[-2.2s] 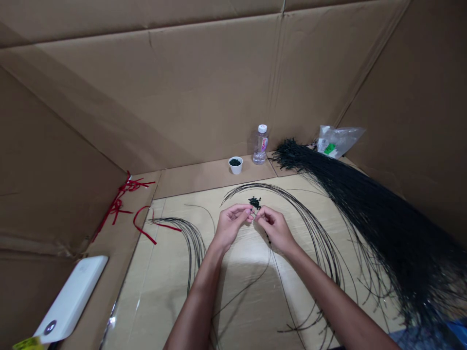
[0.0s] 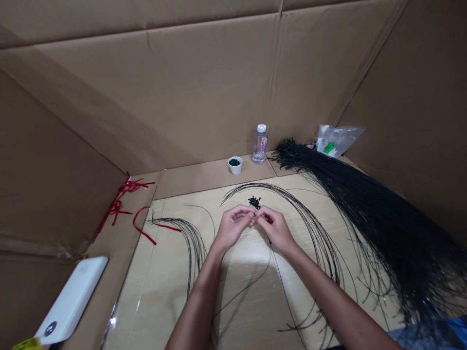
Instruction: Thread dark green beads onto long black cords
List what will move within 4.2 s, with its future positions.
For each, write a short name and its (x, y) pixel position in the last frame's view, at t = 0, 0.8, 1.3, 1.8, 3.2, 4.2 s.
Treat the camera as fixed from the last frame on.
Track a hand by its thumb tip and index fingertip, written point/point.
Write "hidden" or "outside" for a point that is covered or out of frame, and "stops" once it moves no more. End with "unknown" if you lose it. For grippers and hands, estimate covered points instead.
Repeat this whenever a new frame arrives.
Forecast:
left hand: (256, 214)/(256, 213) (250, 209)/(249, 212) (252, 212)/(252, 214) (248, 205)/(249, 203) (253, 210)/(251, 207) (255, 212)/(253, 209)

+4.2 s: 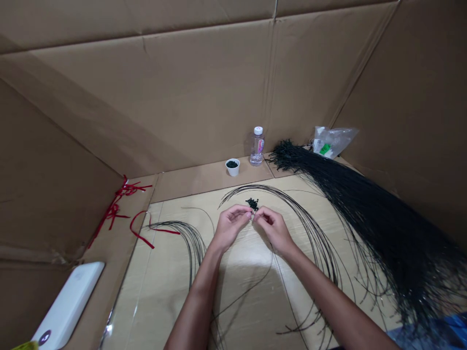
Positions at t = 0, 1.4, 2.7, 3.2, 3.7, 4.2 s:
left hand: (253, 214)/(251, 211) (254, 214)/(252, 214) (250, 210)/(248, 213) (251, 212)/(251, 213) (252, 219)/(255, 221) (251, 218)/(254, 221)

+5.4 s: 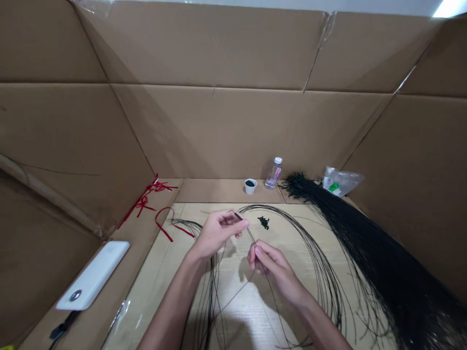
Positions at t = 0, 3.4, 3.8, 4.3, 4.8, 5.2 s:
long black cord: hidden (221, 261) (249, 266) (265, 283) (267, 275) (262, 282)
long black cord: hidden (309, 219) (315, 218) (312, 255) (314, 255) (310, 253)
left hand: (252, 225)/(247, 226) (230, 223)/(231, 223) (261, 236)/(257, 230) (272, 261)/(272, 255) (275, 257)/(271, 251) (264, 226)/(263, 225)
right hand: (255, 248)/(251, 265) (274, 210)/(271, 212) (285, 216)/(282, 218) (278, 229)/(273, 236) (278, 232)/(273, 242) (268, 241)/(263, 251)

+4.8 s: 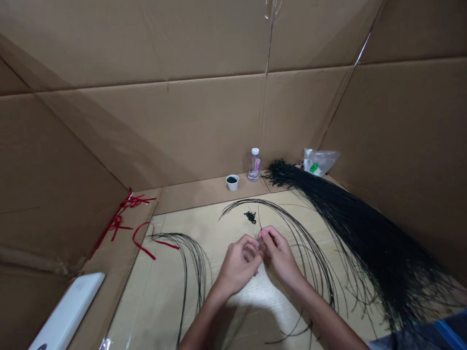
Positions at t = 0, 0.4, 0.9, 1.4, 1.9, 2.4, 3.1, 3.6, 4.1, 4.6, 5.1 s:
long black cord: (255, 277) (251, 287) (253, 292) (255, 297) (256, 297) (257, 294) (257, 294) (256, 292) stops
left hand: (264, 255)/(260, 248) (248, 226)/(248, 224) (247, 230)/(246, 230) (251, 233)/(252, 238) (251, 234)/(253, 240) (247, 234)/(247, 237) (247, 234)/(249, 237) (247, 233)/(247, 237) (246, 229)/(246, 233) (241, 215)/(245, 215) (244, 223)/(242, 221)
right hand: (262, 230)/(260, 240) (254, 240)/(251, 251) (254, 240)/(251, 252) (247, 230)/(247, 234) (247, 231)/(247, 237) (248, 235)/(247, 241) (247, 234)/(249, 239) (247, 234)/(249, 237) (245, 232)/(244, 237) (251, 230)/(252, 233) (252, 232)/(251, 234)

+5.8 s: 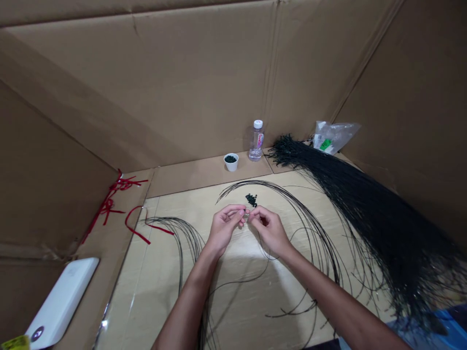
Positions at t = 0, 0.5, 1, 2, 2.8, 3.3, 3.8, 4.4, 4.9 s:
long black cord: (258, 276) (258, 276) (258, 276) (257, 271) stops
dark green bead: (244, 210) (245, 210) (246, 211) (247, 213) (248, 213) (248, 213) (248, 213) (249, 214) (253, 225)

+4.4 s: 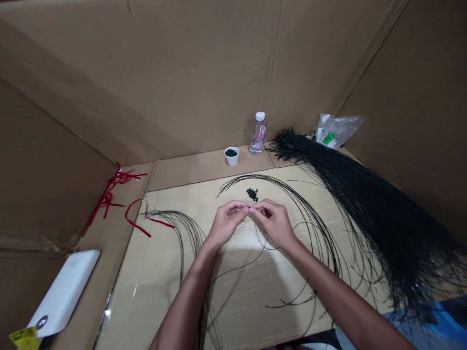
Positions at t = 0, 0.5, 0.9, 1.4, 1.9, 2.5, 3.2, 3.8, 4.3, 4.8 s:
long black cord: (255, 260) (256, 261) (256, 268) (256, 270) (257, 271) (257, 273) (258, 278) stops
dark green bead: (250, 208) (253, 219) (256, 228) (259, 241) (262, 242) (262, 244) (264, 250) stops
left hand: (250, 209)/(249, 208) (250, 209)/(249, 211) (243, 203)/(242, 206) (244, 204)/(243, 207) (245, 201)/(248, 199) (249, 205)/(246, 204) (245, 204)/(244, 201) (249, 206)/(246, 202) stops

